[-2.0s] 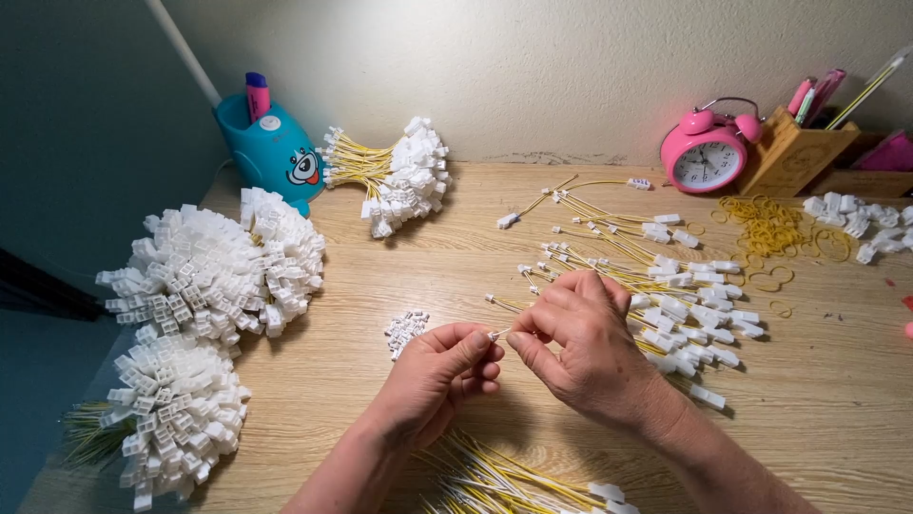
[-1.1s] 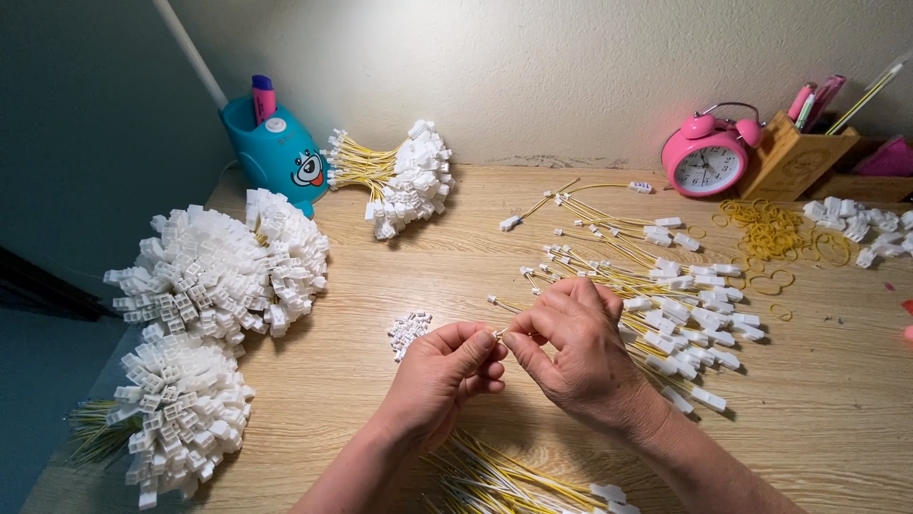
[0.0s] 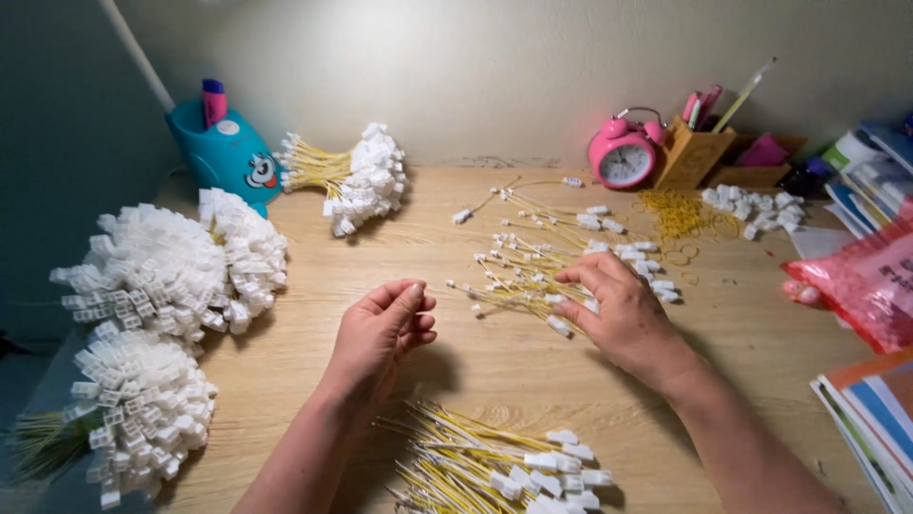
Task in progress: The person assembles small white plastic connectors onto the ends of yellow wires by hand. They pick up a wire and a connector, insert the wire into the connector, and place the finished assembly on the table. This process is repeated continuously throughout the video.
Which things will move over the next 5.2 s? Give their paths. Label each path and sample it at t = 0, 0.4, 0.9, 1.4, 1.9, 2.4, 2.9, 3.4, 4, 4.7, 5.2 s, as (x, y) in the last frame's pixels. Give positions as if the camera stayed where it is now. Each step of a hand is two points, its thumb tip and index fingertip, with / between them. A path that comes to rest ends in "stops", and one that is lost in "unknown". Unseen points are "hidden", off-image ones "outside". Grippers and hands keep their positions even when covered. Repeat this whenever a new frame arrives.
yellow and white wire with white plug: hidden (499, 433) (509, 402) (514, 354) (513, 368) (484, 344) (481, 340) (489, 337) (485, 336) (483, 341) (491, 337)
left hand: (416, 288)/(423, 287) (444, 308)/(450, 305) (463, 319)/(470, 311) (505, 350)/(491, 327) (506, 370)/(501, 382) (428, 340)/(412, 362) (432, 331)/(432, 331) (432, 334)/(431, 339) (430, 345)/(428, 343) (401, 322)/(398, 325) (393, 308)/(390, 304)
right hand: (559, 303)/(557, 282) (564, 448)/(562, 431) (570, 416)/(577, 402) (558, 362)/(550, 340) (540, 377)/(533, 355) (537, 357)/(528, 331) (444, 336)/(445, 352) (450, 333)/(448, 345) (457, 325)/(453, 330) (457, 339)/(455, 334) (466, 331)/(464, 331)

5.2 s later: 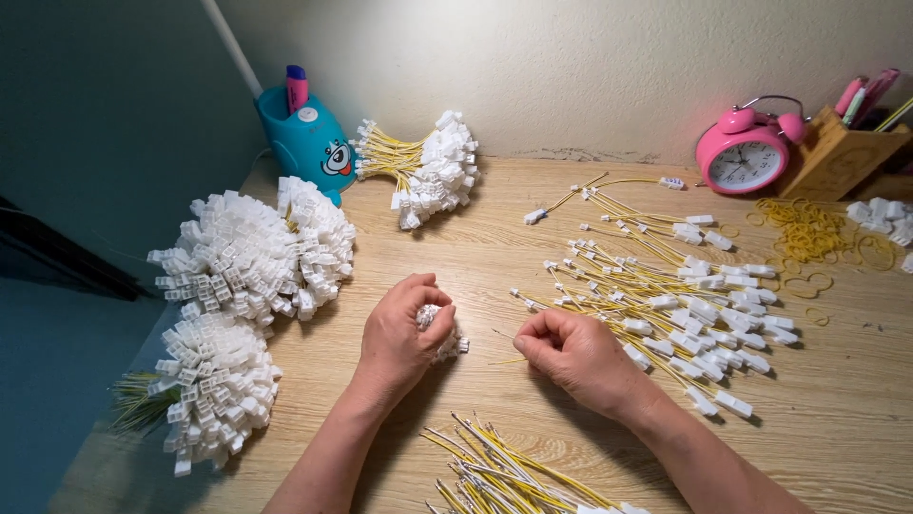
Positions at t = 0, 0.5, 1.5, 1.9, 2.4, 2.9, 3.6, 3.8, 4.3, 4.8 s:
yellow and white wire with white plug: (551, 354) (619, 305) (623, 318) (623, 316) (623, 319) stops
small white connector: hidden hidden (562, 285) (568, 291) (566, 292) (571, 293) (571, 295) (572, 295) (576, 300) (579, 303)
left hand: (449, 308)/(446, 304) (543, 320)/(537, 316) (560, 286)/(564, 275) (565, 289)/(568, 283) (560, 294)/(560, 282) (564, 295)/(562, 286) (566, 296)/(564, 286) (567, 297)/(564, 287) (570, 300)/(570, 291) (576, 303)/(574, 290)
right hand: (523, 344)/(521, 343) (593, 290)/(591, 287) (599, 299)/(597, 300) (603, 298)/(598, 305) (601, 301)/(597, 312) (600, 304)/(598, 316) (599, 306)/(601, 313) (600, 306)/(601, 312) (602, 313)/(603, 317) (603, 315)/(604, 318)

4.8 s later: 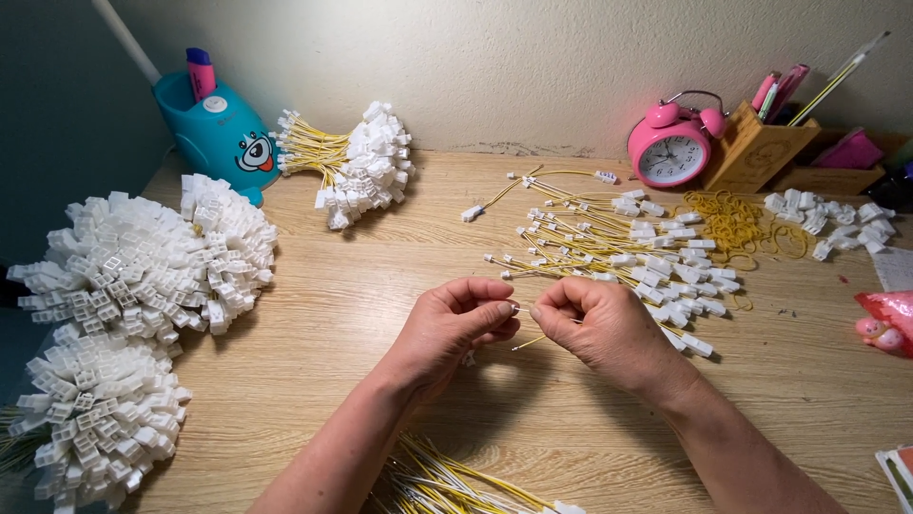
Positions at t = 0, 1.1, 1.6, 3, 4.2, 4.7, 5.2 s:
yellow and white wire with white plug: (556, 326) (556, 310) (569, 324) (567, 303) (569, 305) (609, 283) hidden
small white connector: (514, 306) (506, 296) (504, 293) (513, 302) (519, 303) (564, 280) hidden
left hand: (510, 306)/(510, 292) (499, 296)/(498, 284) (494, 292)/(493, 282) (504, 301)/(504, 289) (512, 305)/(511, 289) (461, 271)/(465, 254) (475, 277)/(480, 265)
right hand: (537, 318)/(538, 321) (530, 310)/(520, 315) (538, 308)/(532, 298) (539, 303)/(547, 317) (535, 306)/(541, 316) (585, 283)/(593, 274) outside/(543, 510)

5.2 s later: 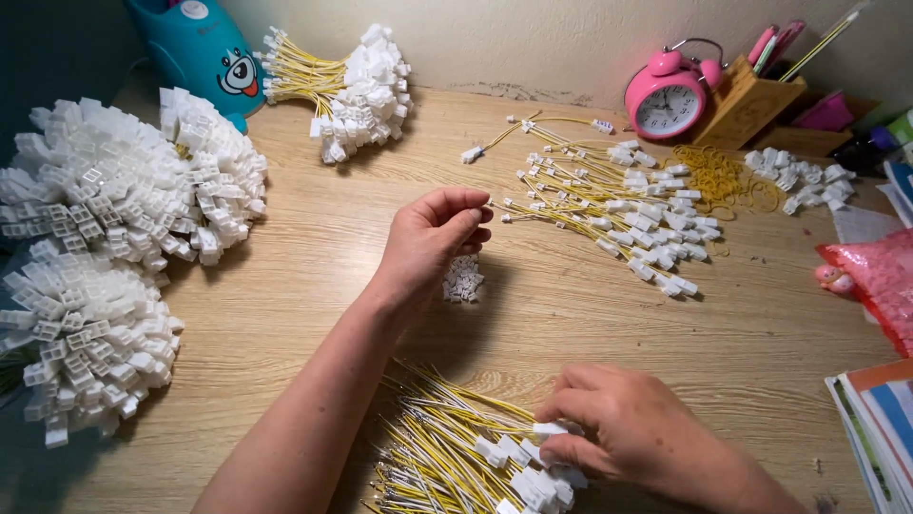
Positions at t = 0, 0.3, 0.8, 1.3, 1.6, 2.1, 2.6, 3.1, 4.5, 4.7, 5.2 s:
yellow and white wire with white plug: (482, 415) (525, 360) (539, 286) (546, 261) (550, 256) (545, 264) (544, 264) (548, 259) (547, 277) (546, 276) (554, 264)
left hand: (480, 212)/(486, 201) (494, 216)/(503, 206) (543, 279)/(549, 283) (513, 261)/(507, 275) (492, 255)/(485, 263) (505, 258)/(499, 266) (504, 254)/(498, 257) (501, 259)/(493, 262) (483, 237)/(475, 235) (474, 237)/(470, 237) (499, 230)/(491, 226)
right hand: (538, 450)/(544, 427) (614, 373)/(605, 355) (566, 299)/(568, 282) (602, 278)/(607, 259) (614, 269)/(615, 253) (515, 252)/(508, 256) (520, 251)/(515, 257) (521, 243)/(517, 252) (516, 258)/(516, 261) (516, 258)/(515, 262) (526, 256)/(524, 253)

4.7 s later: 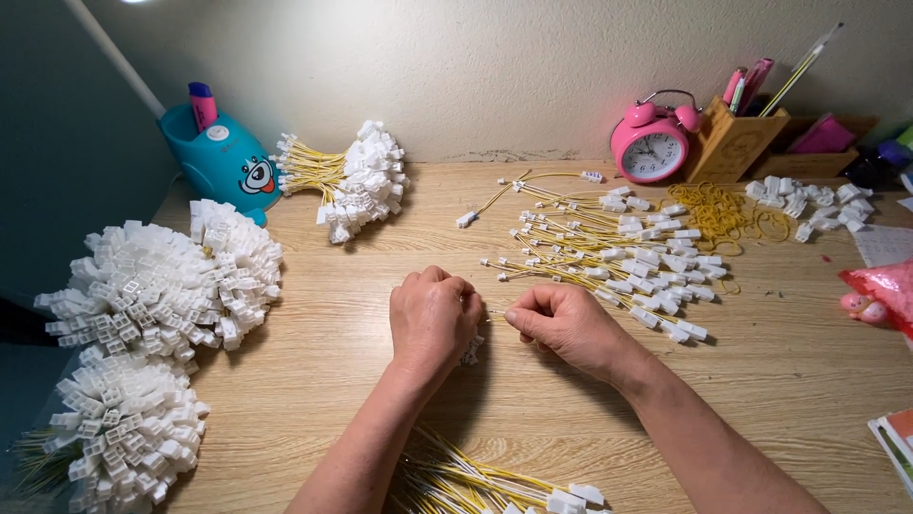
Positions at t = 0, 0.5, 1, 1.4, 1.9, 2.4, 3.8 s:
yellow and white wire with white plug: (545, 330) (549, 319) (552, 312) (550, 311) (551, 312) (551, 314) (548, 301)
left hand: (471, 299)/(468, 298) (488, 292)/(483, 288) (491, 293)/(496, 289) (491, 294)/(496, 292) stops
right hand: (509, 317)/(510, 320) (517, 316)/(515, 312) (520, 305)/(520, 304) (522, 306)/(522, 306) (522, 308)/(522, 311) (523, 315)/(521, 317) (519, 301)/(519, 303)

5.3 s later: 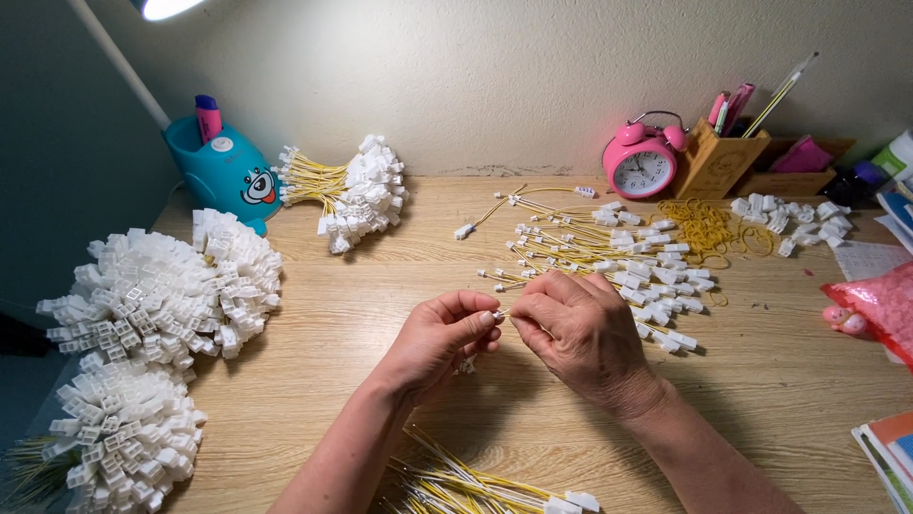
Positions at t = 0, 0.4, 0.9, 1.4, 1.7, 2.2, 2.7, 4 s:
small white connector: (498, 316) (497, 311) (499, 321) (520, 271) (511, 280) (511, 280) (511, 280) hidden
yellow and white wire with white plug: hidden hidden hidden (498, 483) (488, 485) (526, 444) (555, 391) (539, 335)
left hand: (493, 315)/(495, 307) (495, 311)/(490, 299) (499, 321)/(492, 307) (476, 301)/(478, 285) (488, 312)/(494, 299) (513, 332)/(523, 328) (558, 388)/(553, 405) (447, 298)/(451, 292)
right hand: (516, 312)/(519, 320) (510, 311)/(516, 317) (508, 318)/(520, 324) (546, 321)/(547, 309) outside/(570, 493) (605, 450)/(608, 448) (616, 391)/(608, 385) (521, 330)/(525, 340)

